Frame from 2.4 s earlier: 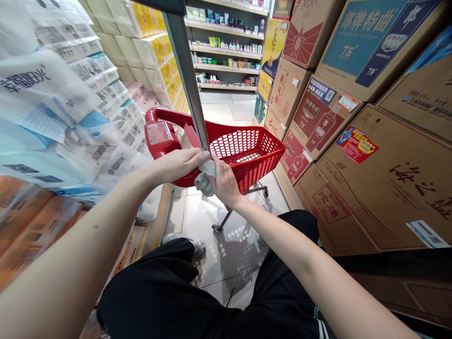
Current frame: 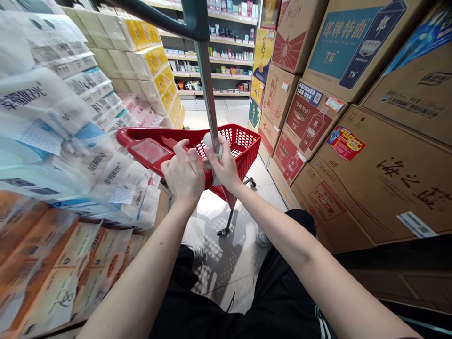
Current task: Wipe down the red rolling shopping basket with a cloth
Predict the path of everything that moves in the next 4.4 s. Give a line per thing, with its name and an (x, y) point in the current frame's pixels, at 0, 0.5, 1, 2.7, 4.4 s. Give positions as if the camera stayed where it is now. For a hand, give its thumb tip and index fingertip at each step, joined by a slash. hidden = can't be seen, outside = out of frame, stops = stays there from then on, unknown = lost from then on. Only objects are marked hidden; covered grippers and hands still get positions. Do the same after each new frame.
red rolling shopping basket: (201, 158) (198, 160) (197, 158) (210, 153) (213, 153)
light grey cloth: (213, 158) (214, 161) (221, 158) (242, 147) (252, 165)
left hand: (194, 151)/(191, 144) (156, 146)/(165, 144) (168, 147)/(173, 150) (194, 138)/(196, 142) (197, 139)/(193, 142)
right hand: (208, 153)/(212, 138) (214, 144)/(213, 155) (217, 147)/(220, 151) (230, 148)/(230, 153) (232, 144)/(238, 152)

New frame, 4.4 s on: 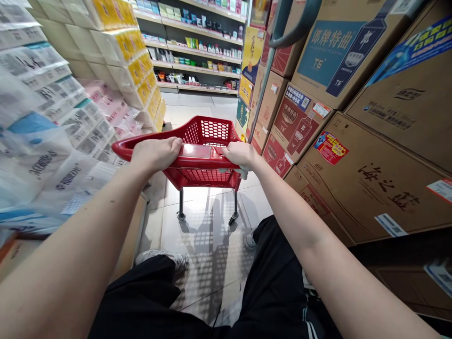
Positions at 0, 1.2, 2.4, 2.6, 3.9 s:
light grey cloth: (242, 169) (240, 147) (230, 139) (223, 134) (218, 140)
left hand: (180, 140)/(176, 143) (186, 145)/(181, 148) (183, 154)/(173, 166) (185, 152)/(176, 162) (187, 149)/(177, 159)
right hand: (220, 147)/(227, 155) (253, 144)/(246, 149) (231, 130)/(233, 139) (228, 130)/(227, 136) (201, 149)/(192, 139)

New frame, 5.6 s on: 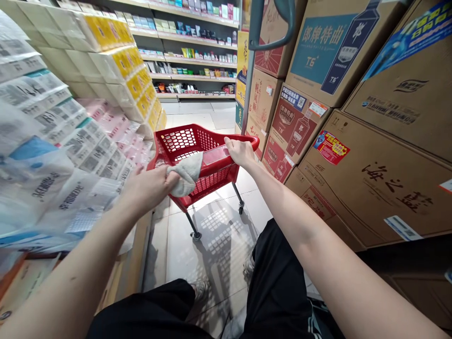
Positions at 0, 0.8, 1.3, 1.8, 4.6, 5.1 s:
red rolling shopping basket: (200, 163) (197, 167) (196, 170) (194, 172) (183, 174) (178, 172)
light grey cloth: hidden (200, 185) (179, 182) (189, 185) hidden hidden
right hand: (224, 137)/(227, 151) (223, 141)/(228, 149) (228, 144)/(230, 152) (229, 145)/(232, 153) (236, 142)/(235, 147) (232, 142)/(231, 145)

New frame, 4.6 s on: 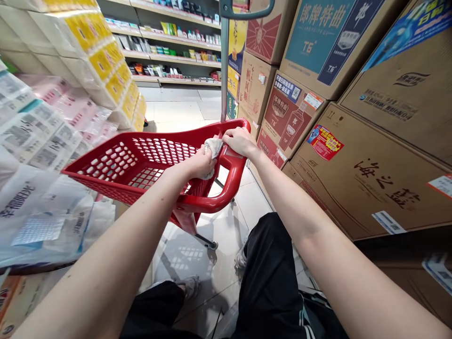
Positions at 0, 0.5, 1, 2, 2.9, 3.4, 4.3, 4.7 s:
red rolling shopping basket: (162, 172) (157, 170) (152, 171) (151, 180) (148, 180) (143, 182) (148, 183) (147, 182)
light grey cloth: hidden hidden (210, 150) (206, 160) (201, 161) (197, 157) (155, 208) (138, 208)

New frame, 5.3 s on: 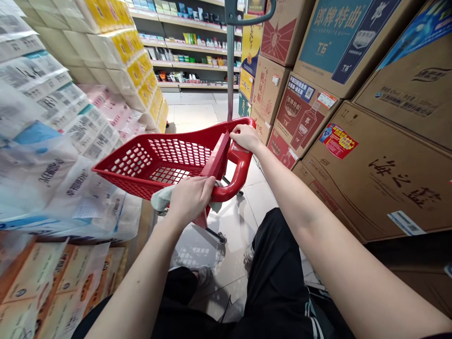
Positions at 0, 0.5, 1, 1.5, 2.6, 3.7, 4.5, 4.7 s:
red rolling shopping basket: (180, 169) (183, 169) (185, 169) (183, 168) (182, 167) (187, 163) (181, 167) (184, 170)
light grey cloth: (165, 199) (177, 187) (210, 190) (219, 192) hidden (206, 190) (191, 193) (202, 194)
left hand: (215, 180)/(215, 190) (217, 179)/(221, 193) (231, 200)/(226, 188) (228, 176)/(218, 194) unknown

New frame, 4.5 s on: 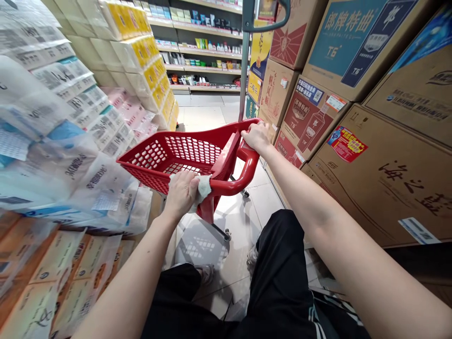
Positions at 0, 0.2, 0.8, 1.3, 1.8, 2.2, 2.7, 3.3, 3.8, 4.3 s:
red rolling shopping basket: (192, 165) (194, 168) (206, 170) (206, 167) (204, 167) (205, 167) (209, 167) (207, 167) (206, 166) (211, 164)
light grey cloth: (201, 190) (210, 191) (205, 190) (204, 187) (195, 192) (175, 189) (205, 192) (200, 191) (196, 191) (201, 190)
left hand: (197, 181)/(201, 183) (210, 181)/(210, 183) (208, 184)/(205, 182) (233, 181)/(234, 180) (198, 184)/(201, 182) (201, 184)/(200, 184) (210, 183)/(211, 182) (205, 183)/(205, 183) (201, 183)/(201, 181) (228, 173)/(228, 180)
right hand: (244, 131)/(247, 132) (240, 140)/(245, 136) (260, 141)/(266, 128) (261, 140)/(265, 127) (260, 139)/(264, 126) (261, 138)/(265, 124) (263, 136)/(266, 125) (251, 148)/(254, 142) (265, 138)/(279, 127) (266, 139)/(280, 129)

